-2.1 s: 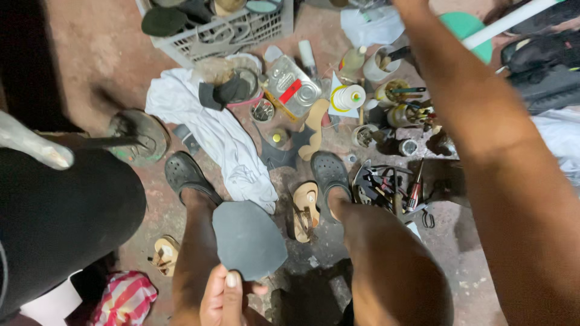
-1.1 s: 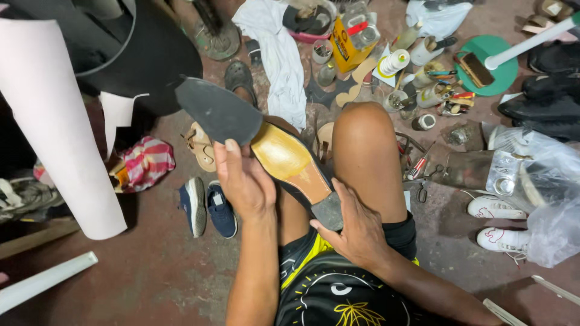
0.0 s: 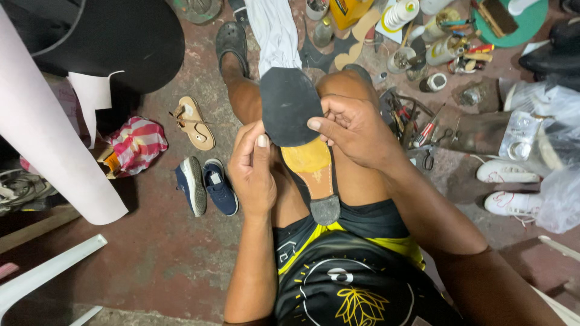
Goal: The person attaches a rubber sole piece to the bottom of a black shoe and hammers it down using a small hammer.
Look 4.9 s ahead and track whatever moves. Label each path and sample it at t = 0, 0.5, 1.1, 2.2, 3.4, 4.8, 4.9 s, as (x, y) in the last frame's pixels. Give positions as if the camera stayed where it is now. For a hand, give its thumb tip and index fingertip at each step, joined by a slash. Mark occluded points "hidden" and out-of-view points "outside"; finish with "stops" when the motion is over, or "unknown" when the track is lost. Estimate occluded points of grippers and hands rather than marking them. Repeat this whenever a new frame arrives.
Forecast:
black rubber sole piece: (290, 106) (290, 109) (290, 115) (299, 126) stops
left hand: (265, 134)/(270, 117) (269, 139)/(270, 125) (270, 148)/(273, 131) (288, 158)/(279, 140) stops
right hand: (312, 122)/(317, 126) (311, 124)/(311, 126) (317, 135)/(308, 113) (325, 150)/(323, 129) (325, 151)/(326, 134) stops

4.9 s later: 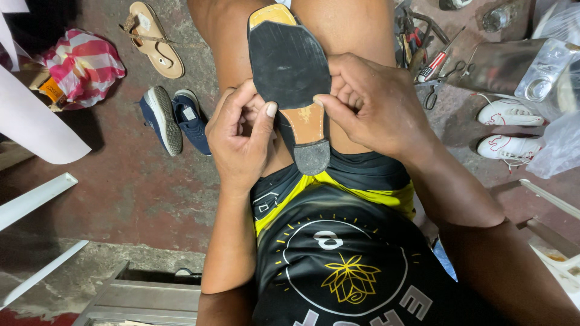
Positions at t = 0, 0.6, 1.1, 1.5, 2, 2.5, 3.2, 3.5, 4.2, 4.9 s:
black rubber sole piece: (289, 65) (292, 61) (292, 61) (287, 56) (287, 60) (291, 55) (296, 52) (298, 54) (295, 66) (291, 59)
left hand: (274, 105)/(262, 82) (275, 107)/(263, 82) (275, 106)/(263, 81) (271, 103)/(259, 78) (271, 105)/(259, 79) (274, 102)/(262, 77) (277, 102)/(256, 73) (280, 108)/(245, 72) (271, 92)/(265, 96) (268, 85)/(260, 92)
right hand: (319, 100)/(327, 75) (324, 97)/(333, 75) (325, 97)/(335, 72) (321, 87)/(329, 57) (324, 94)/(330, 72) (325, 88)/(334, 60) (311, 82)/(345, 68) (314, 83)/(330, 58) (310, 73)/(318, 57) (304, 80)/(322, 60)

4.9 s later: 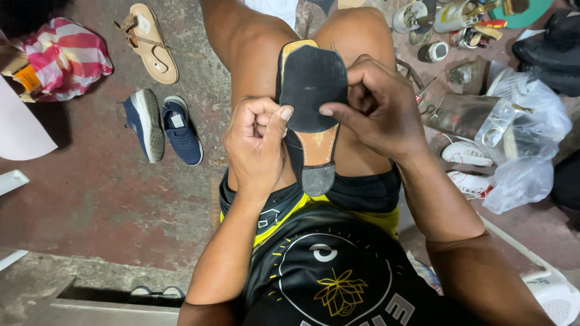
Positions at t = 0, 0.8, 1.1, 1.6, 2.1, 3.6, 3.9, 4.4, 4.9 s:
black rubber sole piece: (314, 89) (324, 118) (329, 136) (324, 172) (325, 170) (323, 168) (322, 168) (327, 172) (333, 171)
black leather shoe: (315, 134) (314, 154) (321, 164) (324, 175) (325, 174) (324, 178) (324, 177) (330, 180) (335, 180)
left hand: (288, 109)/(279, 114) (296, 122)/(287, 119) (298, 140)/(289, 138) (309, 167)/(295, 157) (316, 161)/(299, 154) (310, 154)/(300, 154) (308, 153)/(296, 152) (326, 160)/(321, 140) (331, 161)/(325, 145)
right hand: (322, 109)/(342, 94) (337, 106)/(348, 95) (340, 132)/(355, 119) (335, 167)/(353, 156) (335, 158)/(350, 146) (334, 144)/(347, 148) (329, 154)/(347, 150) (333, 153)/(345, 151) (339, 148)/(350, 149)

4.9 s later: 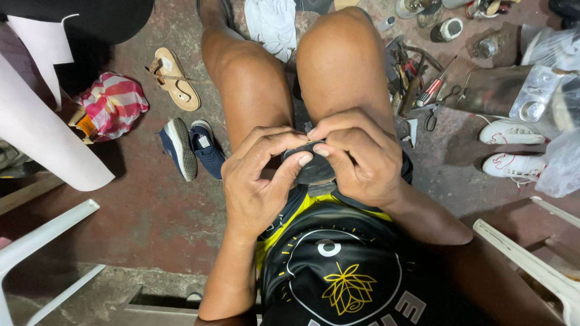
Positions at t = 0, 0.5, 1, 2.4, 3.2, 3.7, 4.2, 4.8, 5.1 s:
black rubber sole piece: (313, 164) (318, 166) (320, 176) (309, 155) (262, 111) (264, 89) (312, 31) hidden hidden
black leather shoe: (315, 172) (319, 174) (320, 176) (310, 171) (294, 147) (299, 129) (320, 106) (451, 47) (468, 16)
left hand: (310, 154)/(298, 139) (308, 158)/(298, 144) (312, 176)/(298, 163) (292, 141)/(289, 134) (210, 82)/(223, 84) (186, 83)/(215, 72) (307, 117)/(231, 48) (170, 74)/(152, 38) (121, 17)/(166, 19)
right hand: (319, 141)/(326, 140) (327, 138)/(326, 124) (323, 173)/(324, 158) (324, 139)/(313, 130) (318, 188)/(307, 94) (336, 184)/(324, 107) (400, 149)/(330, 118) (518, 108)/(414, 23) (534, 60)/outside

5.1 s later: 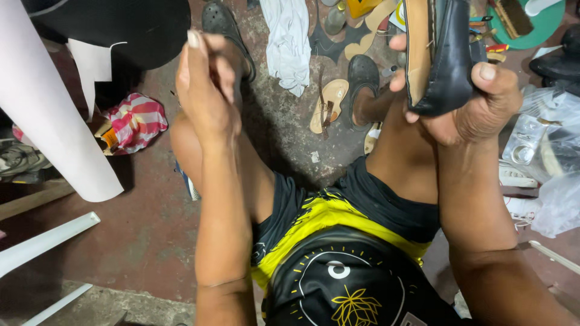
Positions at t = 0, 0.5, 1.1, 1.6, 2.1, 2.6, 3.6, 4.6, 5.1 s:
black leather shoe: (441, 45) (479, 17) (479, 54) (471, 62) (468, 52) (462, 55) (429, 44) (380, 59) (285, 19)
white cloth: (287, 43) (287, 43) (288, 12) outside stops
metal shoe last stand: outside outside outside outside outside outside (280, 63) (280, 79) (281, 78)
left hand: (192, 37)/(222, 43) (274, 79)/(266, 83) (282, 21)/(286, 24) outside unknown
right hand: (486, 71)/(423, 20) (509, 90)/(463, 56) (500, 108)/(462, 85) (491, 112)/(451, 90) (488, 104)/(445, 83) (473, 112)/(429, 84) (480, 118)/(410, 88) (434, 106)/(368, 89) (309, 30)/(302, 24)

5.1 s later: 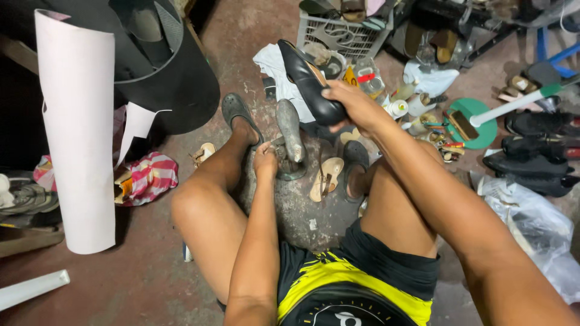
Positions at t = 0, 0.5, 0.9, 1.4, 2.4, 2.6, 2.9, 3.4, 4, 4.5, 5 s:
black rubber sole piece: hidden (269, 79) (277, 92) (290, 91) (274, 93) (276, 93) (273, 96) (284, 99) (279, 100) (252, 106) (259, 105)
black leather shoe: (310, 83) (278, 91) (284, 112) (292, 112) (279, 115) (284, 113) (281, 116) (292, 121) (282, 122) (259, 126) (265, 123)
metal shoe last stand: (290, 140) (290, 140) (290, 149) (287, 148) (285, 157) hidden hidden hidden hidden (293, 143) (306, 130)
left hand: (272, 145)/(271, 140) (266, 134)/(282, 133) (263, 128)/(286, 131) (271, 132)/(287, 135) (268, 142)/(277, 143) (275, 144)/(279, 156) (271, 145)/(281, 142) (277, 141)/(287, 142) (265, 147)/(274, 143) (268, 144)/(252, 140) (272, 140)/(274, 138)
right hand: (328, 91)/(320, 89) (283, 99)/(298, 94) (287, 149)/(305, 118) (287, 153)/(305, 133) (299, 125)/(295, 129) (302, 125)/(299, 125) (300, 125)/(293, 126) (307, 124)/(298, 124) (300, 132)/(299, 137) (452, 136)/(441, 135) (377, 207)/(375, 209)

